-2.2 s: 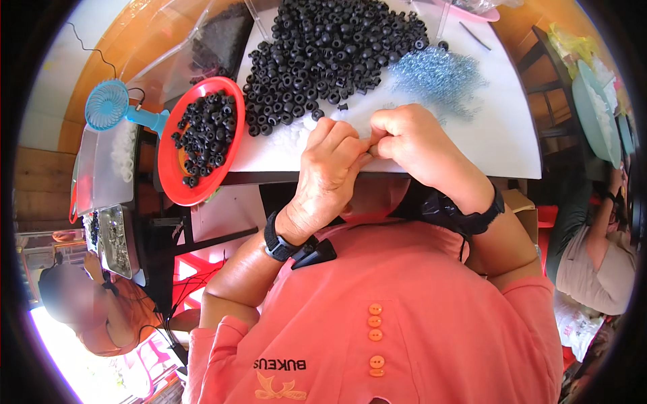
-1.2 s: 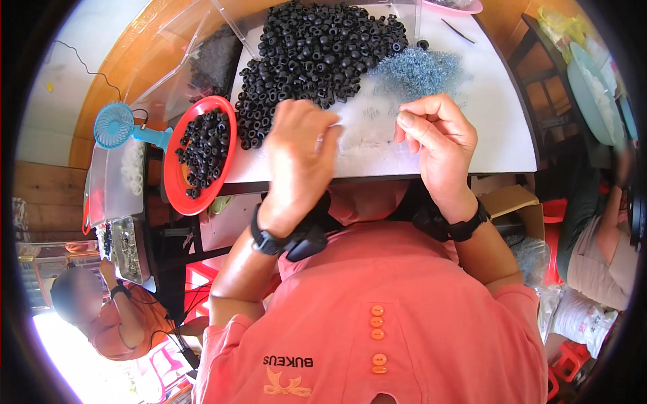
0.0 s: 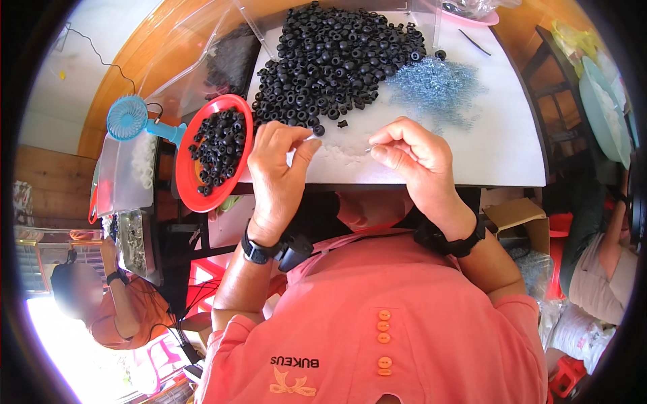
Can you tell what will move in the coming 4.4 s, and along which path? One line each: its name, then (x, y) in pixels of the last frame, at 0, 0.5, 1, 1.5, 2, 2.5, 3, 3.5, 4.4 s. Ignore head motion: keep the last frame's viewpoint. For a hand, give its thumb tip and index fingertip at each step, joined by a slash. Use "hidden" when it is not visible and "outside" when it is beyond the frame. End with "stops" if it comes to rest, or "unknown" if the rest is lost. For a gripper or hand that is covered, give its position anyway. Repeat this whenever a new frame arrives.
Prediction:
black round cord-lock shell: (318, 130) (316, 129) (315, 128) (315, 124) (329, 140) (334, 142) (346, 148) (346, 150) (310, 146)
small black plunger: (343, 123) (343, 123) (343, 123) (343, 123) (343, 123) (343, 123) (343, 123) (343, 123) (358, 145)
left hand: (314, 145)/(308, 138) (319, 141)/(316, 131) (312, 137)/(309, 128) (315, 131)/(310, 128) (326, 144)/(322, 137) (332, 146)/(333, 137) (338, 144)/(351, 133) (336, 143)/(349, 137) (304, 147)/(316, 135)
right hand: (375, 151)/(380, 145) (376, 156)/(381, 149) (376, 157)/(381, 151) (373, 162)/(379, 154) (373, 162)/(379, 154) (374, 160)/(379, 153) (374, 150)/(378, 146) (350, 161)/(346, 145) (364, 149)/(361, 140)

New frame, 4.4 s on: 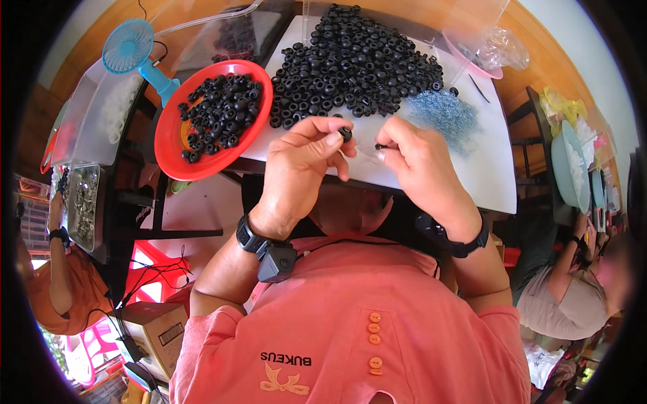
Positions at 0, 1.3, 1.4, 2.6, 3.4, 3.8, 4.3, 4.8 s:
black round cord-lock shell: (345, 134) (371, 117) (370, 117) (368, 124) (379, 140) stops
left hand: (336, 134)/(348, 126) (361, 116)/(369, 109) (360, 116)/(369, 110) (359, 124)/(366, 114) (373, 141)/(376, 132) (374, 142)/(377, 135) stops
right hand: (384, 152)/(387, 143) (352, 168)/(362, 164) (352, 168)/(362, 164) (383, 154)/(386, 149) (389, 135)/(389, 129) (389, 133)/(394, 135) (392, 131)/(400, 132) (384, 135)/(395, 140)

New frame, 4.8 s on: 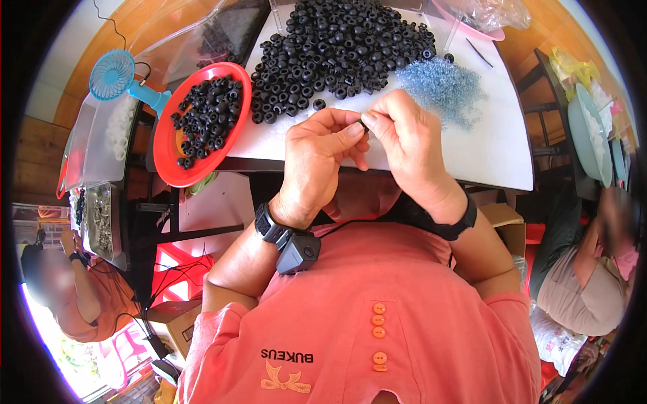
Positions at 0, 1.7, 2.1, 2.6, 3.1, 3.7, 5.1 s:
black round cord-lock shell: (363, 125) (372, 136) (371, 144) hidden hidden hidden hidden
left hand: (358, 123)/(362, 120) (365, 131)/(370, 142) (364, 137)/(369, 145) (221, 112)/(211, 96) (402, 116)/(413, 106) (397, 123)/(404, 117) (349, 138)/(349, 140)
right hand: (367, 115)/(379, 120) (368, 145)/(384, 129) (360, 147)/(373, 138) (454, 114)/(462, 111) (450, 123)/(457, 121) (450, 124)/(454, 123) (365, 148)/(366, 141)

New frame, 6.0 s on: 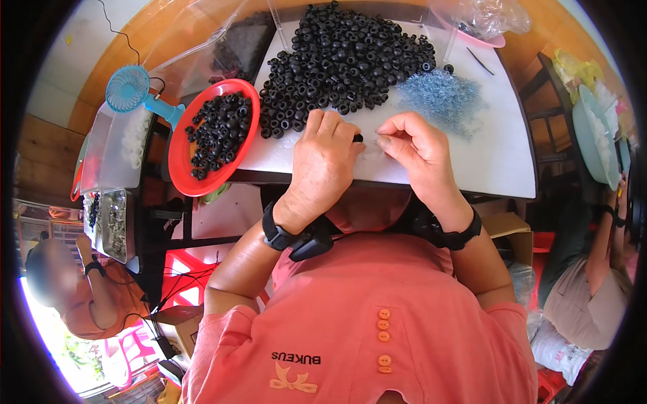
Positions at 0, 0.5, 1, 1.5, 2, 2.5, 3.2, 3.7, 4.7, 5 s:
black round cord-lock shell: (358, 138) (370, 147) (366, 146) (360, 140) (353, 143) (350, 144) (342, 102) (338, 110) (350, 123) (367, 134)
small black plunger: hidden hidden hidden hidden (387, 129) hidden hidden hidden (365, 144) (371, 120)
left hand: (350, 144)/(352, 133) (370, 153)/(373, 144) (366, 151)/(369, 142) (357, 147)/(364, 137) (348, 149)/(356, 138) (347, 149)/(353, 138) (333, 105)/(344, 97) (329, 113)/(338, 103) (343, 126)/(349, 115) (364, 140)/(368, 128)
right hand: (381, 140)/(385, 133) (379, 146)/(380, 141) (382, 98)/(379, 85) (383, 128)/(371, 115) (390, 116)/(392, 115) (387, 136)/(389, 131) (333, 171)/(333, 163) (333, 178)/(340, 171) (369, 146)/(373, 139) (379, 125)/(383, 118)

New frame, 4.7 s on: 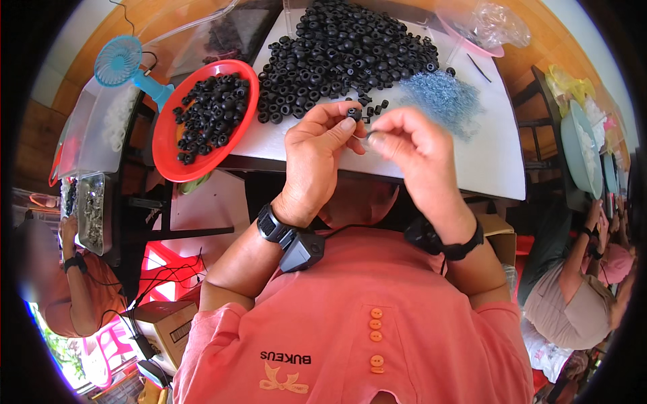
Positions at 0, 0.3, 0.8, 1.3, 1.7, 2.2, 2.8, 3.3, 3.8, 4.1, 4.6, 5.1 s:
black round cord-lock shell: (354, 114) (370, 127) (370, 130) (368, 132) (368, 133) (370, 135) (371, 132) (370, 132) (366, 133) (365, 130) (375, 136) (378, 149)
small black plunger: (371, 135) (377, 113) (377, 122) (374, 124) hidden hidden hidden hidden hidden hidden hidden hidden
left hand: (347, 116)/(353, 106) (367, 132)/(370, 121) (368, 134)/(373, 126) stops
right hand: (373, 138)/(378, 132) (384, 118)/(389, 112) (383, 126)/(384, 116) (379, 131)/(381, 124) (375, 129)/(390, 127) (377, 129)/(386, 127) (384, 119)/(393, 118) (379, 128)/(384, 125) (386, 129)/(381, 121) (381, 130)/(379, 123) (368, 143)/(382, 131) (368, 158)/(387, 147)

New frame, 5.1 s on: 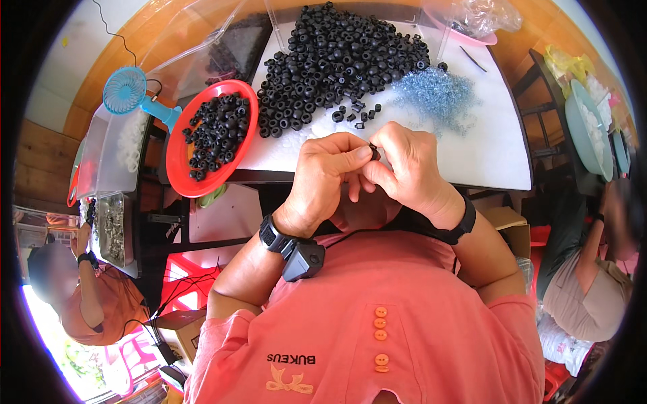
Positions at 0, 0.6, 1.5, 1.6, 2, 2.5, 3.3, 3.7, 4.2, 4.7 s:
left hand: (365, 146)/(374, 155) (359, 157)/(359, 161) (409, 129)/(409, 123) (416, 137)/(411, 131) (386, 117)/(393, 121) (386, 111)/(387, 109) (385, 87)/(381, 54) (382, 108)/(381, 76) (363, 140)/(373, 108) (356, 131)/(346, 89)
right hand: (365, 161)/(381, 149) (354, 167)/(369, 153) (447, 125)/(450, 122) (440, 126)/(443, 120) (406, 136)/(408, 125) (402, 129)/(407, 121) (409, 128)/(417, 125) (406, 127)/(415, 126) (405, 129)/(415, 129) (411, 130)/(419, 128)

